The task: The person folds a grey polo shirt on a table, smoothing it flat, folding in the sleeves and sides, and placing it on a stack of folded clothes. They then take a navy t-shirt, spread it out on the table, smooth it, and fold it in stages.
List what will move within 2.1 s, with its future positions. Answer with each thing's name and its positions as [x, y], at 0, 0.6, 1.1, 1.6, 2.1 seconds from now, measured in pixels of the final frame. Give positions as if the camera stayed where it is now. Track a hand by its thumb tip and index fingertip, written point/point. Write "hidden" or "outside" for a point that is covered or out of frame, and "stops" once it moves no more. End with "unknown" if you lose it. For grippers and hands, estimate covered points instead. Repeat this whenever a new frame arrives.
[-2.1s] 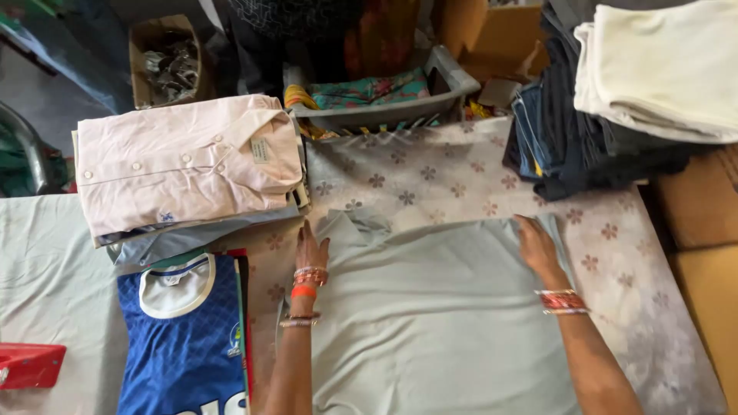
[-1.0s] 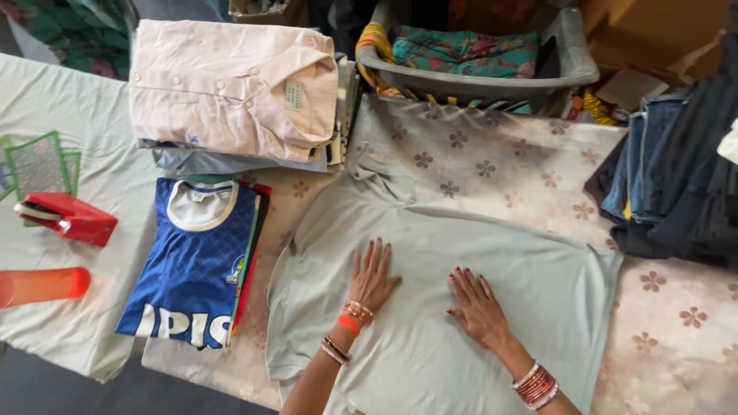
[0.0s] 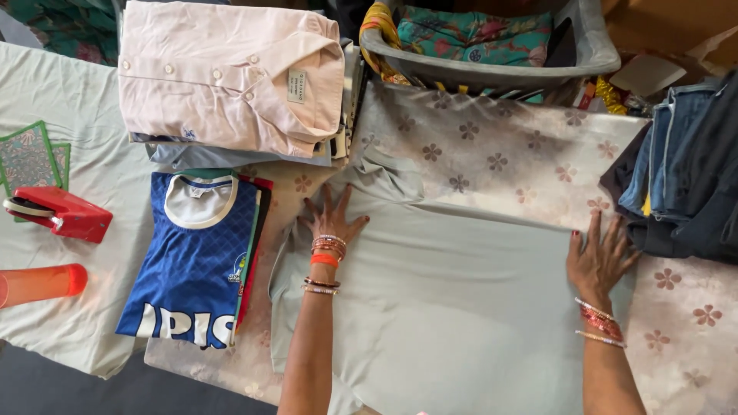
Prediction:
left hand: [368, 220]/[350, 186] [405, 320]/[386, 285] [292, 346]/[266, 333] [286, 354]/[278, 351] [309, 383]/[293, 347]
right hand: [575, 229]/[600, 208] [489, 324]/[516, 300] [508, 382]/[544, 372] outside outside

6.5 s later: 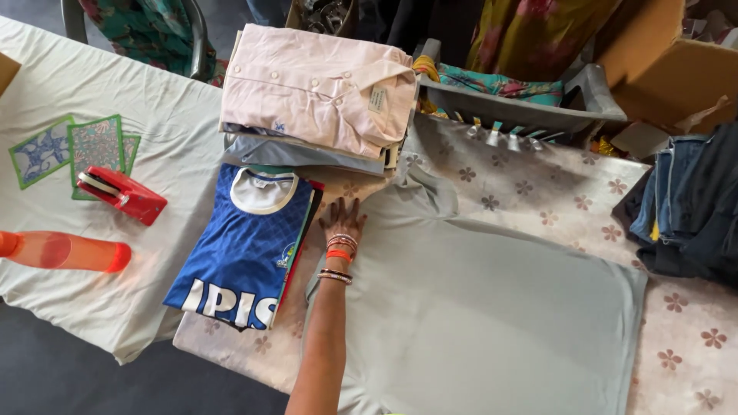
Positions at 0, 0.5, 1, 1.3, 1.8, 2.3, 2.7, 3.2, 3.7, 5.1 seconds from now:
left hand: [366, 215]/[355, 197] [354, 211]/[348, 197] [409, 244]/[395, 217] [403, 237]/[394, 210] [393, 227]/[384, 203] [394, 225]/[386, 201] [387, 215]/[377, 195] [429, 278]/[413, 247] [377, 308]/[364, 279] [338, 392]/[308, 378]

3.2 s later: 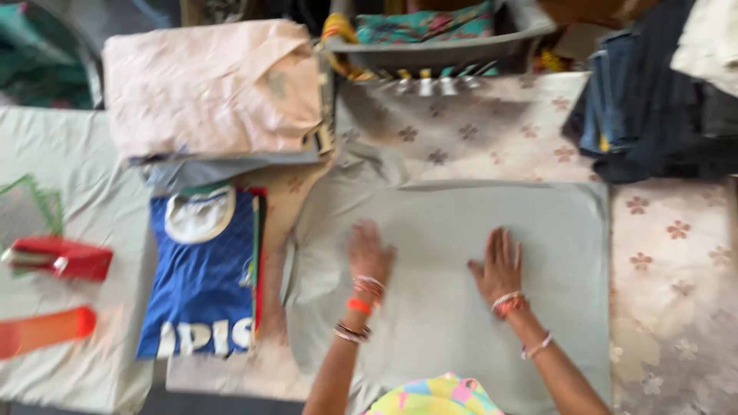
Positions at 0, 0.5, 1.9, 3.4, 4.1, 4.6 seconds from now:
grey polo shirt: [447, 290] [447, 290] [447, 290] [446, 289] [451, 274] [459, 262]
left hand: [394, 249]/[371, 222] [349, 291]/[330, 267] [332, 379]/[300, 374] [334, 398]/[336, 390] [321, 326]/[318, 308] [296, 282]/[293, 277]
right hand: [470, 261]/[497, 231] [589, 341]/[632, 335] [592, 401]/[617, 400] [597, 400]/[619, 394] [606, 366]/[606, 343] [594, 311]/[606, 315]

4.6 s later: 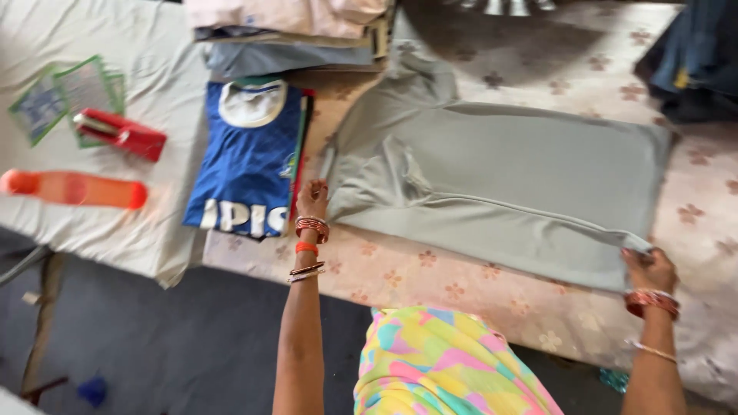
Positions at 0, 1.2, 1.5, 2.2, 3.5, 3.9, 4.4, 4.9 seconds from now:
grey polo shirt: [490, 187] [478, 182] [475, 181] [467, 218] [481, 229] stops
left hand: [325, 186]/[322, 181] [324, 221]/[317, 215] [319, 211]/[317, 211] [311, 249]/[310, 247] [327, 236]/[339, 247] [354, 223]/[373, 237] [340, 216]/[374, 232] [361, 226]/[357, 224]
right hand: [622, 252]/[634, 257] [614, 283]/[632, 277] [616, 279]/[631, 272] [618, 320]/[635, 317] [554, 253]/[592, 238] [392, 247]/[394, 228] [399, 254]/[385, 248] [410, 271]/[399, 264]

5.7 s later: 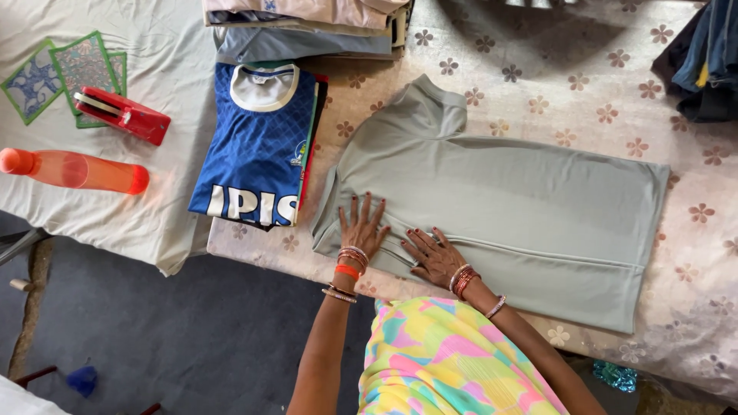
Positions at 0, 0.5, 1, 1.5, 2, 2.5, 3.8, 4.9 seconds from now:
grey polo shirt: [490, 222] [490, 222] [490, 222] [490, 222] [490, 222] [475, 212] [479, 253] [478, 253]
left hand: [390, 226]/[384, 199] [402, 233]/[392, 204] [419, 256]/[415, 226] [406, 208]/[398, 179] [413, 121]/[405, 81] [414, 112]/[396, 98] [359, 241]/[366, 244] [342, 174]/[340, 158]
right hand: [410, 270]/[401, 242] [420, 279]/[416, 247] [594, 277]/[630, 256] [621, 232]/[653, 211] [616, 192]/[614, 156] [611, 189]/[613, 177] [630, 276]/[628, 269] [615, 290]/[608, 282]

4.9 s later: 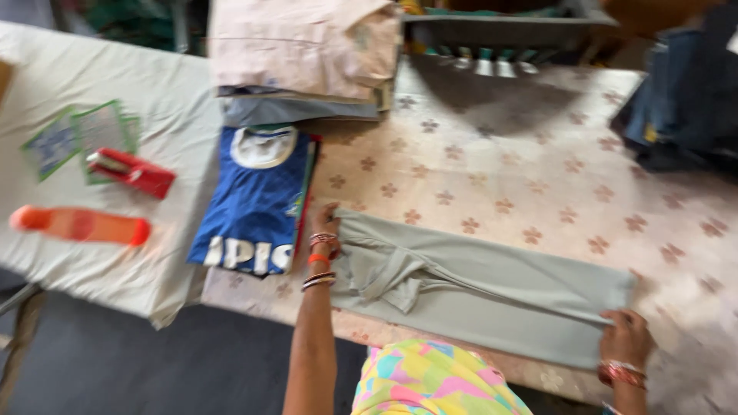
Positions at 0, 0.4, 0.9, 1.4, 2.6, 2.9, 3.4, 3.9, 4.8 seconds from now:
left hand: [339, 217]/[336, 201] [350, 219]/[344, 199] [367, 232]/[346, 207] [367, 228]/[344, 199] [354, 237]/[361, 232] [359, 238]/[359, 232] [359, 260]/[353, 246] [387, 251]/[377, 225] [381, 244]/[342, 207]
right hand: [611, 326]/[603, 317] [606, 307]/[610, 290] [587, 272]/[620, 253] [612, 280]/[646, 262] [399, 257]/[401, 248] [410, 242]/[423, 227] [417, 251]/[428, 227] [393, 270]/[396, 239] [606, 294]/[651, 295]

